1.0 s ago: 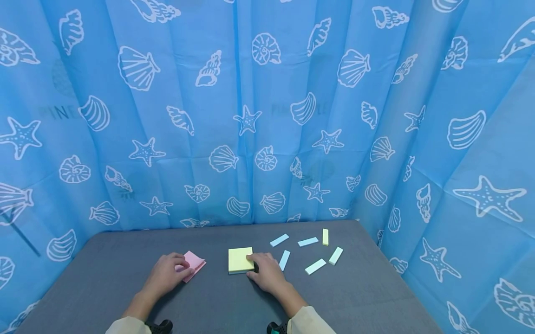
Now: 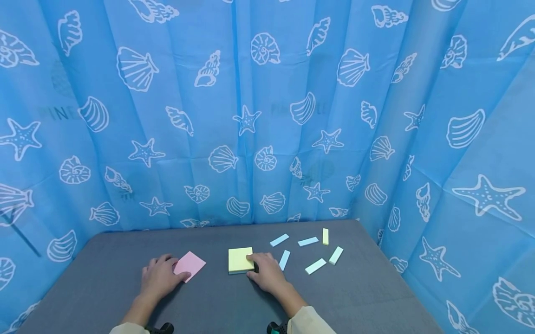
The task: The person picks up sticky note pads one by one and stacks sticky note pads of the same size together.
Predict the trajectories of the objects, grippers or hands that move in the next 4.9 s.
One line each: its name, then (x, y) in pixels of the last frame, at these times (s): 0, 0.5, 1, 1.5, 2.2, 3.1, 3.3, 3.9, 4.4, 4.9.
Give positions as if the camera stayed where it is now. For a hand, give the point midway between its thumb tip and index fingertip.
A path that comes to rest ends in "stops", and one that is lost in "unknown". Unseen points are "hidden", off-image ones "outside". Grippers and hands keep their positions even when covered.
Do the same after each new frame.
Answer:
pink square sticky note pad: (190, 265) (189, 264) (192, 262) (199, 257) (224, 258) (236, 256) (238, 257) stops
stack of yellow and blue-green square sticky note pads: (241, 259) (241, 259) (241, 259) (241, 259) (241, 259) (241, 259) (241, 259) (240, 270) stops
left hand: (190, 268) (189, 265) (191, 260) (189, 252) (217, 250) (239, 264) stops

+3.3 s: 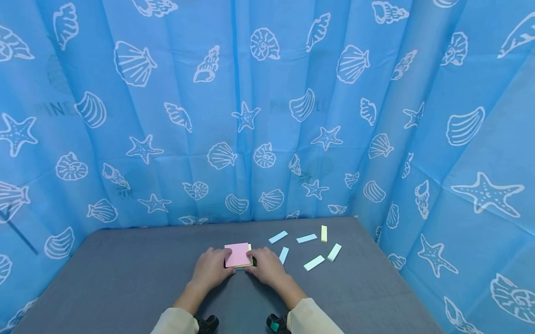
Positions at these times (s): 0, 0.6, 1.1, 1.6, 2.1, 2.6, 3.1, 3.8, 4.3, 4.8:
stack of yellow and blue-green square sticky note pads: (240, 266) (239, 267) (239, 268) (239, 268) (240, 266) (238, 261) (237, 257) stops
right hand: (251, 261) (252, 262) (252, 262) (252, 262) (252, 261) (250, 256) (249, 251) (249, 251) (250, 253) (260, 251)

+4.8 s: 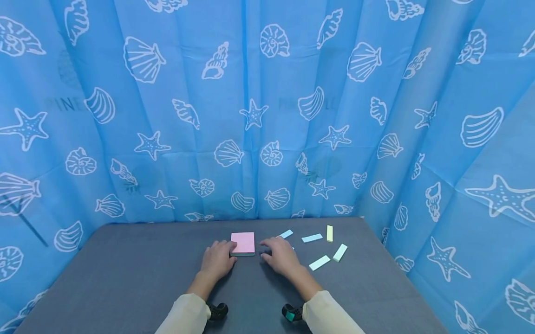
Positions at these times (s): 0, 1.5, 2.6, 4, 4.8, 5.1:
narrow light blue sticky note pad: hidden (287, 256) (273, 260) (267, 264) stops
left hand: (242, 251) (242, 251) (242, 251) (252, 263) (246, 252) (244, 251)
right hand: (266, 249) (294, 259) (278, 263) (272, 267) stops

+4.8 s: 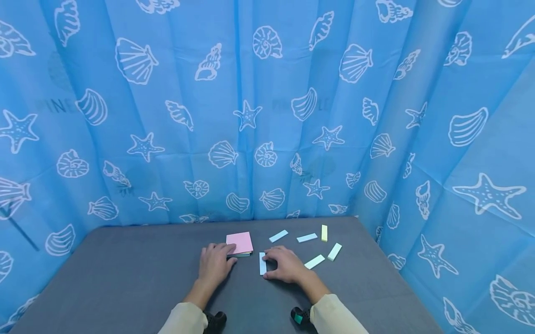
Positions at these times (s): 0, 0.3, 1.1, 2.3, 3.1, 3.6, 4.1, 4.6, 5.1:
left hand: (241, 252) (239, 251) (235, 252) (265, 272) (266, 270) stops
right hand: (268, 267) (267, 267) (268, 267) (269, 268) (269, 268) (270, 269) (275, 260) (280, 246) (279, 239)

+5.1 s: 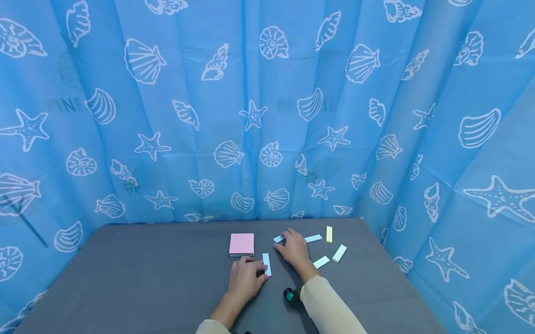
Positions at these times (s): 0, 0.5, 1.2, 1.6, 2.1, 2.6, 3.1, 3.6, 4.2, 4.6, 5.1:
narrow light blue sticky note pad: (282, 237) (281, 238) (282, 240) (282, 241) (282, 244) (283, 244) (283, 243) (283, 241) (279, 238) (271, 241) (266, 252)

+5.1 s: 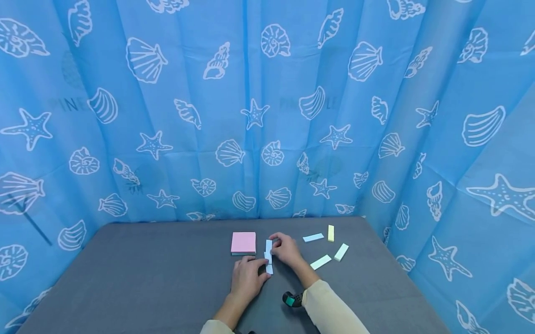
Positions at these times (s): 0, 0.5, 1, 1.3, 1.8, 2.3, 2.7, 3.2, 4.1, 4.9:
narrow light blue sticky note pad: (268, 250) (267, 255) (268, 259) stops
right hand: (276, 244) (274, 250) (273, 255) (274, 255) (274, 256) (274, 254) (276, 252) (285, 252) (308, 262) (321, 265)

